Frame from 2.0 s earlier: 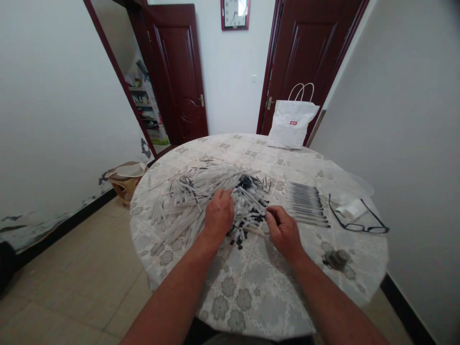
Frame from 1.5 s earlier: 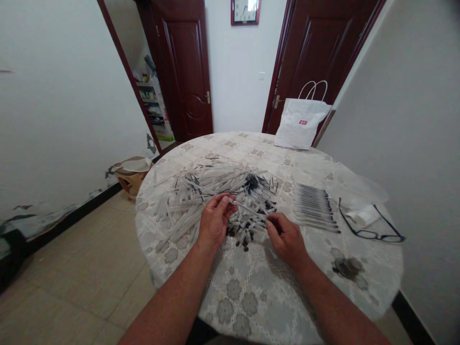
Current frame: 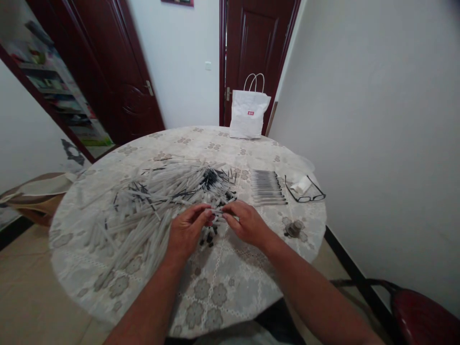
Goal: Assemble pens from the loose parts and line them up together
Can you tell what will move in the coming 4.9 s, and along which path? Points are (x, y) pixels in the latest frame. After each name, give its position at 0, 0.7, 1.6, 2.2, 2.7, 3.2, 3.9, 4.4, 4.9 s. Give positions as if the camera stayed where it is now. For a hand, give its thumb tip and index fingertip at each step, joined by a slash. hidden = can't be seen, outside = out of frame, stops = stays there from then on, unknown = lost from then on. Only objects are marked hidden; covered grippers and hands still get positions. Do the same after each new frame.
translucent pen with black tip: (222, 211) (265, 206) (271, 210) stops
translucent pen barrel: hidden hidden hidden hidden (170, 240) (165, 238) (182, 233) (198, 215) (197, 211)
left hand: (212, 212)/(211, 208) (198, 226)/(198, 218) (191, 248)/(196, 240) (153, 273)/(148, 263) (172, 258)/(172, 251) (161, 262)/(164, 255) (157, 251)/(154, 245) (197, 219)/(196, 210) (201, 207)/(209, 213)
right hand: (224, 217)/(221, 215) (269, 208)/(269, 208) (219, 223)/(214, 219) (221, 222)/(218, 220) (219, 226)/(216, 224) (219, 227)/(213, 220) (218, 225)/(213, 219) (217, 221)/(211, 216) (225, 190)/(226, 188)

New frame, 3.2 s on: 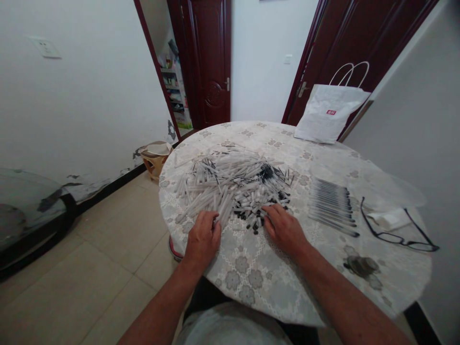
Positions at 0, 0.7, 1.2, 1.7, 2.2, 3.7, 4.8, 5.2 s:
translucent pen barrel: (224, 206) (237, 208) (254, 199) (253, 195) (249, 194) (240, 186) stops
thin black ink refill: hidden hidden hidden hidden (282, 178) (274, 196) (244, 187) (242, 188)
left hand: (217, 222)/(220, 218) (218, 212)/(217, 207) (255, 201)/(253, 194) (259, 192)/(262, 201) (260, 198)/(259, 195) (252, 188)/(250, 190) stops
right hand: (266, 218)/(262, 209) (266, 216)/(263, 209) (269, 211)/(264, 204) (280, 187)/(280, 185) (282, 188)/(283, 191) (295, 204)/(293, 211) (255, 235)/(257, 236) (261, 221)/(258, 220)

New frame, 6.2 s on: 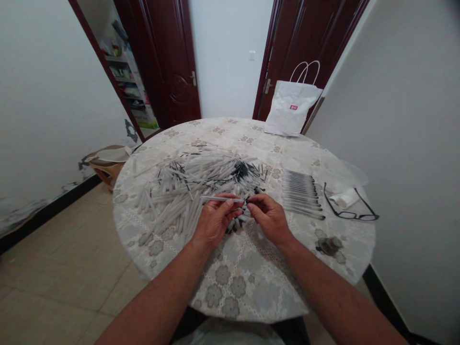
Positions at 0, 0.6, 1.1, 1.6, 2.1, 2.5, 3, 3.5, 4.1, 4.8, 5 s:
translucent pen barrel: (224, 199) (224, 201) (225, 202) (226, 202) (226, 203) (225, 202) (252, 186) (255, 184) (238, 198) (236, 200) (233, 200)
left hand: (234, 201)/(234, 197) (237, 203)/(238, 200) (238, 204)/(238, 201) (239, 205)/(239, 203) (239, 205)/(239, 203) (239, 205)/(240, 203) (245, 220)/(249, 214) (245, 218)/(249, 217) (210, 190)/(209, 187) (215, 191)/(215, 189) (215, 192)/(214, 190)
right hand: (249, 206)/(249, 203) (249, 206)/(248, 204) (250, 208)/(250, 206) (250, 208)/(249, 211) (252, 206)/(251, 216) (251, 207)/(249, 212) (264, 199)/(260, 196) (268, 198)/(265, 195) (259, 208)/(254, 205) (253, 210)/(249, 206) (252, 213)/(247, 206)

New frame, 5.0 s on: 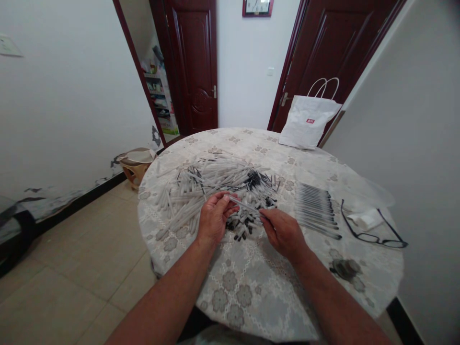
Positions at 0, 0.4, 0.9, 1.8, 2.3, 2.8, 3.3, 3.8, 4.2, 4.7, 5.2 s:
translucent pen barrel: (246, 206) (248, 209) (253, 210) (312, 229) (313, 228) (320, 234) stops
translucent pen barrel: hidden hidden hidden hidden hidden hidden (179, 216) (184, 211) (205, 210) (206, 223) (241, 202)
clear pen cap: (229, 197) (230, 199) (241, 202) hidden hidden hidden hidden hidden hidden hidden hidden
left hand: (229, 197)/(228, 195) (230, 198)/(231, 196) (241, 203)/(239, 199) (244, 211)/(245, 209) (233, 218)/(235, 215) (201, 237)/(206, 229) (165, 234)/(167, 222) (174, 229)/(173, 222) (214, 229)/(212, 222) (214, 235)/(213, 236) (250, 211)/(248, 210)
right hand: (263, 221)/(258, 214) (262, 220)/(260, 220) (263, 219)/(260, 218) (326, 234)/(324, 233) (319, 229)/(319, 231) (254, 227)/(249, 220) (255, 229)/(251, 223) (253, 225)/(249, 218) (248, 230)/(241, 222) (249, 227)/(242, 219) (262, 217)/(258, 207)

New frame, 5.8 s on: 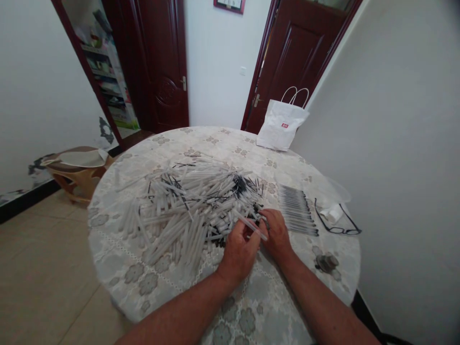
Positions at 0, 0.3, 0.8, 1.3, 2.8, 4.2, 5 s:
translucent pen barrel: (250, 225) (250, 226) (246, 221) (238, 218) (223, 206) (241, 215) (232, 208)
thin black ink refill: hidden hidden hidden (247, 193) (262, 207) (245, 217) (235, 209)
left hand: (259, 232)/(257, 230) (258, 230)/(255, 231) (253, 226)/(251, 226) (249, 224)/(247, 224) (231, 207)/(225, 207) (247, 218)/(243, 217) (239, 211)/(233, 207)
right hand: (263, 221)/(258, 214) (265, 218)/(260, 212) (255, 203)/(253, 199) (251, 198)/(253, 200) (286, 208)/(283, 218) (261, 232)/(263, 233) (246, 237)/(245, 239)

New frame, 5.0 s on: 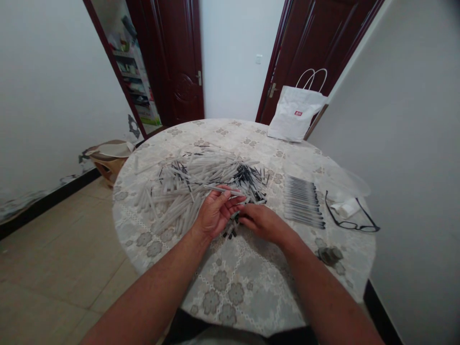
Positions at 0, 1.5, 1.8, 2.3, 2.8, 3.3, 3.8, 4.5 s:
translucent pen barrel: (226, 191) (226, 193) (227, 194) (226, 194) (226, 194) (226, 195) (228, 195) (277, 171)
small black pen tip: (239, 217) (248, 196) (249, 198) (248, 199) hidden hidden hidden hidden
left hand: (232, 193)/(229, 191) (237, 196)/(235, 195) (239, 197)/(237, 196) (239, 197)/(237, 197) (239, 197)/(235, 197) (238, 197)/(236, 198) (239, 197)/(237, 199) (250, 215)/(253, 214)
right hand: (242, 220)/(241, 222) (249, 202)/(249, 198) (250, 199)/(249, 204) (250, 202)/(249, 205) (249, 203)/(247, 209) (251, 202)/(250, 208) (249, 205)/(249, 215) (285, 185)/(282, 179)

